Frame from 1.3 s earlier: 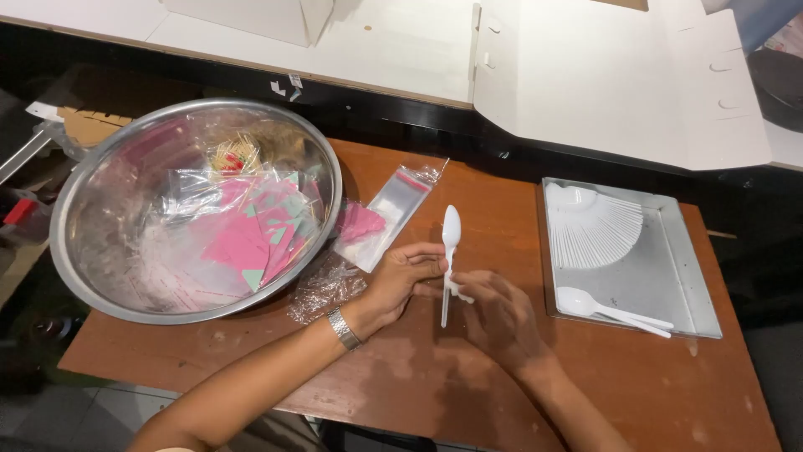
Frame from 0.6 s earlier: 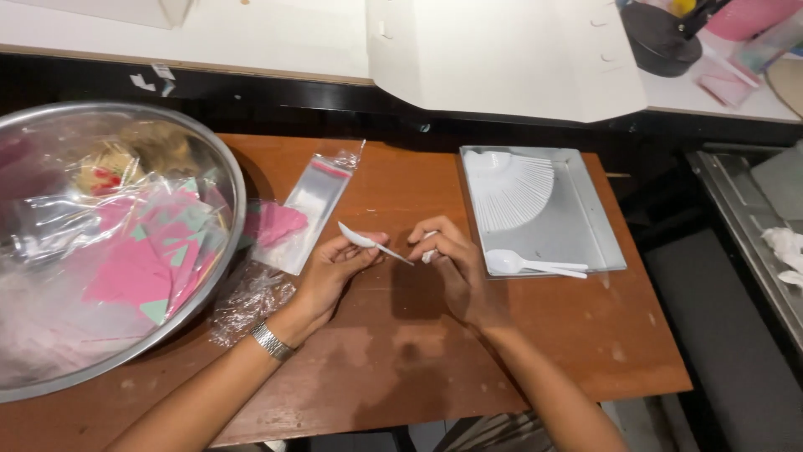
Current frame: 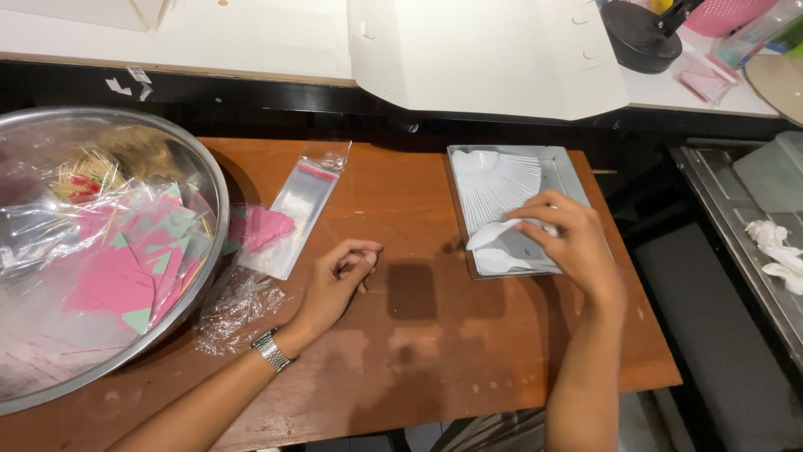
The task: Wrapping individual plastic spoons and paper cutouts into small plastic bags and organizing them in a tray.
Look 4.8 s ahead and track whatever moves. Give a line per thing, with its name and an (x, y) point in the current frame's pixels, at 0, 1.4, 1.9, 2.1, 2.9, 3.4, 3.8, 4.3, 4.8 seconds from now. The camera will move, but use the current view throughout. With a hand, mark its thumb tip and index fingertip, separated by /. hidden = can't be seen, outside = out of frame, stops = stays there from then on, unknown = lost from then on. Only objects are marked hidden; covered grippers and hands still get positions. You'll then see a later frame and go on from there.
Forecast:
white plastic spoon: (504, 229) (515, 263) (515, 261) (514, 262) hidden hidden hidden hidden hidden
crumpled white tissue: (550, 230) hidden (559, 258) hidden hidden hidden hidden hidden hidden
bunch of clear plastic bags with pink cutouts: (94, 264) (94, 264) (94, 264) (94, 264) (94, 264) (122, 275) (54, 258) (80, 260) (91, 258)
left hand: (370, 259)/(377, 248) (375, 266)/(382, 261) (374, 268)/(381, 262) (375, 265)/(386, 265) (134, 233)/(112, 221) (150, 293)/(101, 204) (77, 232)/(69, 224) (59, 208)/(4, 186) (199, 317)/(154, 209)
right hand: (515, 227)/(507, 217) (536, 281)/(530, 264) (534, 274)/(526, 262) (531, 272)/(524, 258) (427, 279)/(440, 283) (425, 283)/(411, 265) (420, 277)/(438, 280) (424, 278)/(422, 276) (422, 278)/(432, 279)

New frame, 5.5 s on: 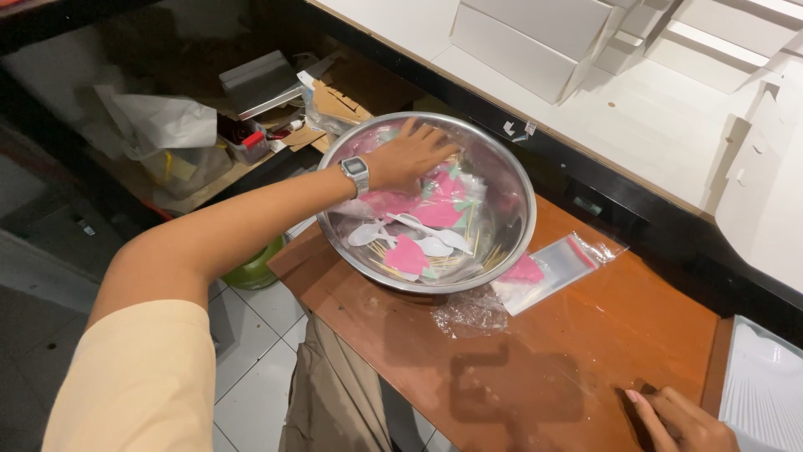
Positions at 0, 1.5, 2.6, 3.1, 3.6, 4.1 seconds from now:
white plastic spoon: hidden (650, 325) (620, 343) (623, 343) (624, 341) (620, 334)
crumpled white tissue: hidden (667, 382) (662, 332) (673, 337) (658, 341) (640, 335)
left hand: (415, 178)/(459, 149) (637, 335)/(652, 337) (613, 351)/(621, 354) (619, 352)/(622, 361) (623, 350)/(635, 351) (612, 343)/(624, 341)
right hand: (634, 408)/(637, 409) (666, 383)/(660, 369) (673, 339)/(668, 337) (669, 346)/(660, 352) (661, 344)/(657, 338) (633, 344)/(630, 343)

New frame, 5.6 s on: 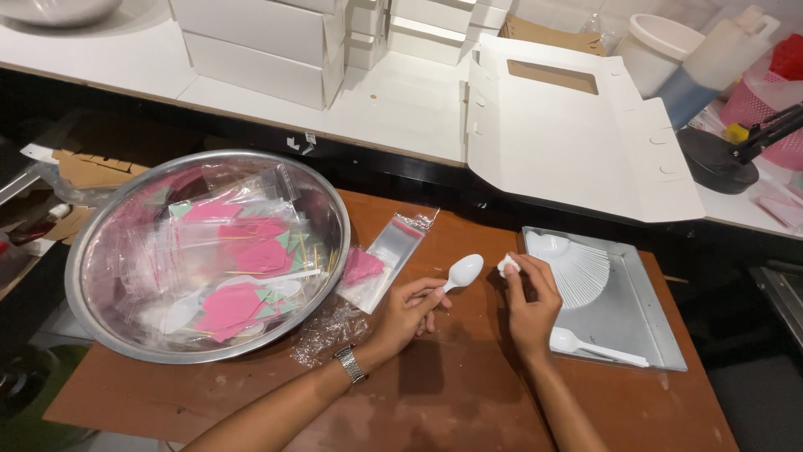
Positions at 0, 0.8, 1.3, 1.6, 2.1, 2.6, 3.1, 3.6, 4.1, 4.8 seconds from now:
white plastic spoon: (450, 284) (448, 287) (451, 294) (442, 290) (428, 263) (425, 277) (446, 292) (552, 284) (602, 336) (597, 341)
crumpled white tissue: (507, 265) (455, 290) (460, 297) (450, 303) (453, 325) (476, 296) (476, 314) (590, 293) (647, 337) (637, 343)
left hand: (440, 290)/(451, 285) (449, 299)/(445, 282) (450, 293)/(447, 286) (438, 289)/(436, 284) (424, 267)/(423, 266) (431, 276)/(424, 275) (449, 294)/(442, 283) (437, 289)/(436, 285) (441, 300)/(441, 298) (441, 298)/(440, 296)
right hand: (509, 266)/(510, 255) (453, 299)/(455, 297) (459, 303)/(459, 303) (451, 313)/(447, 316) (446, 325)/(443, 318) (465, 292)/(461, 288) (447, 305)/(448, 297) (553, 291)/(553, 277) (622, 341)/(617, 339) (617, 353)/(614, 349)

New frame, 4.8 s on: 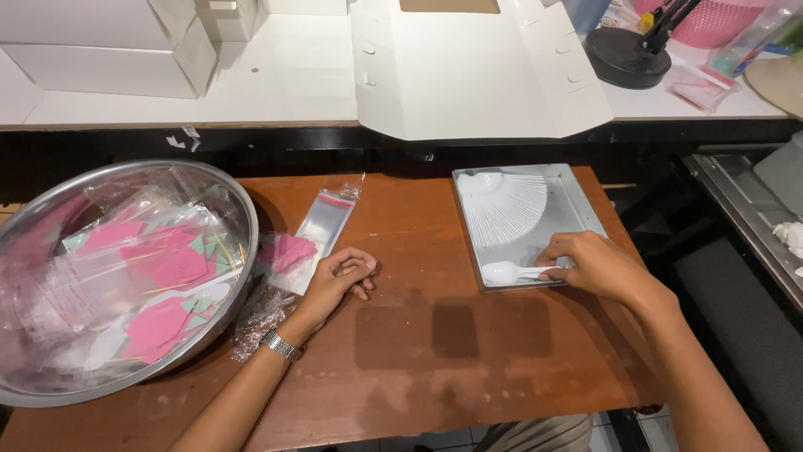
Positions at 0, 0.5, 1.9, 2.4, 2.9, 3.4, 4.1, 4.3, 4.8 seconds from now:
crumpled white tissue: (565, 262) (561, 267) (416, 298) (427, 295) (423, 298) (426, 298) (429, 292) stops
bunch of clear plastic bags with pink cutouts: (123, 261) (123, 261) (123, 261) (103, 275) stops
left hand: (372, 266)/(374, 264) (372, 268)/(374, 267) (203, 312)/(180, 305) (147, 279)/(141, 296) (167, 246)/(145, 255) (146, 286)/(144, 304) (133, 326)/(122, 314) (175, 319)/(167, 313) (120, 272)/(138, 268)
right hand: (547, 277)/(545, 274) (539, 283)/(537, 275) (387, 305)/(400, 305) (401, 303)/(401, 302) (392, 304)/(397, 305) (394, 303)/(397, 305) (401, 299)/(404, 301) stops

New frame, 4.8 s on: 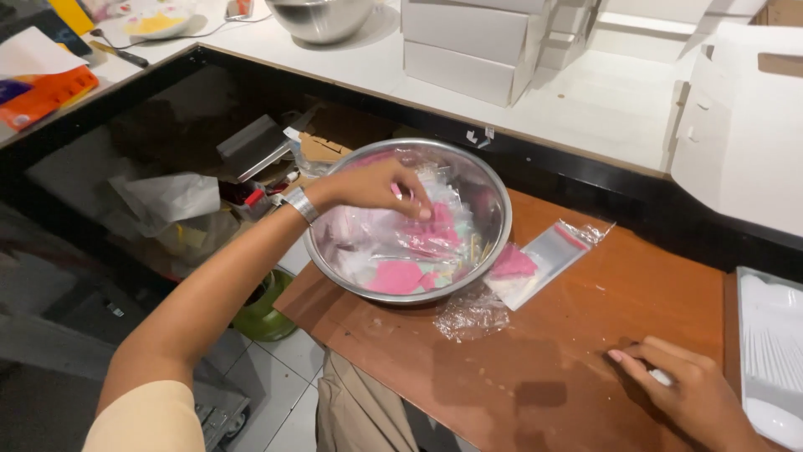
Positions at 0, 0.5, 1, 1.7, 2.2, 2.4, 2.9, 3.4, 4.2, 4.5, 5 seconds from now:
white plastic spoon: hidden (596, 243) (649, 316) (610, 309) (617, 322) (615, 325) (618, 323) (605, 314) (630, 327) (632, 320) (613, 320)
crumpled white tissue: (660, 377) (671, 359) (672, 349) (673, 335) (666, 311) (650, 307) (644, 310) (625, 310) (666, 309) (719, 308) (653, 308)
left hand: (428, 218)/(431, 220) (551, 253)/(556, 240) (659, 322)/(655, 299) (602, 315)/(600, 337) (606, 328)/(605, 346) (605, 332)/(593, 348) (603, 332)/(589, 348) (598, 317)/(586, 334) (616, 333)/(595, 347) (617, 329)/(612, 336) (605, 319)/(627, 322)
right hand: (617, 363)/(616, 361) (627, 337)/(662, 296) (628, 333)/(605, 364) (646, 320)/(656, 317) (667, 319)/(667, 312) (645, 324)/(638, 316) (630, 325)/(627, 321) (630, 326)/(624, 313) (656, 317)/(655, 325) (716, 318)/(721, 322) (647, 316)/(650, 305)

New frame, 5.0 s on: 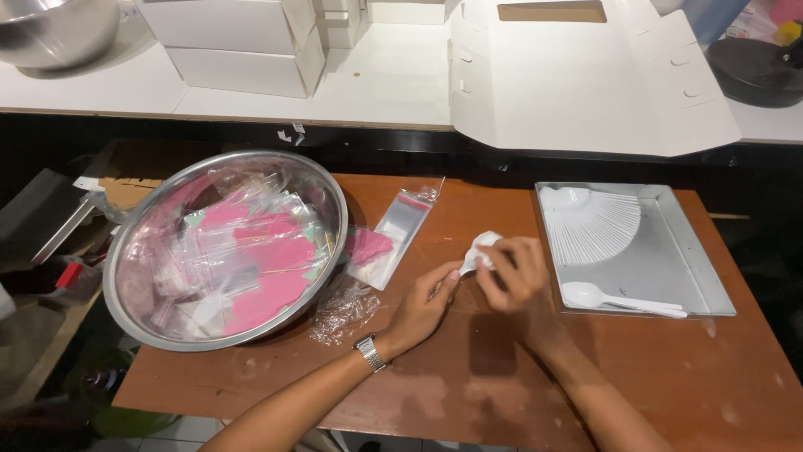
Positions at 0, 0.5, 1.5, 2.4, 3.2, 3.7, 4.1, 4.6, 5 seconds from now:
white plastic spoon: (462, 270) (467, 273) (469, 266) (463, 261) (457, 260) (449, 251) (421, 238) (431, 249) (497, 267)
crumpled white tissue: (482, 250) (492, 249) (497, 267) (474, 250) (464, 275) (452, 286) (454, 292) (510, 283) (555, 275)
left hand: (455, 272)/(473, 267) (457, 275)/(476, 272) (462, 271)/(475, 285) (466, 270)/(466, 251) (462, 268)/(462, 251) (447, 260)/(449, 245) (423, 241)/(420, 237) (443, 258)/(437, 243) (474, 292)/(463, 268)
right hand: (480, 259)/(478, 249) (496, 249)/(486, 244) (480, 268)/(470, 260) (479, 253)/(481, 244) (463, 269)/(472, 257) (450, 283)/(457, 275) (450, 288)/(445, 275) (480, 262)/(472, 254) (507, 281)/(503, 271)

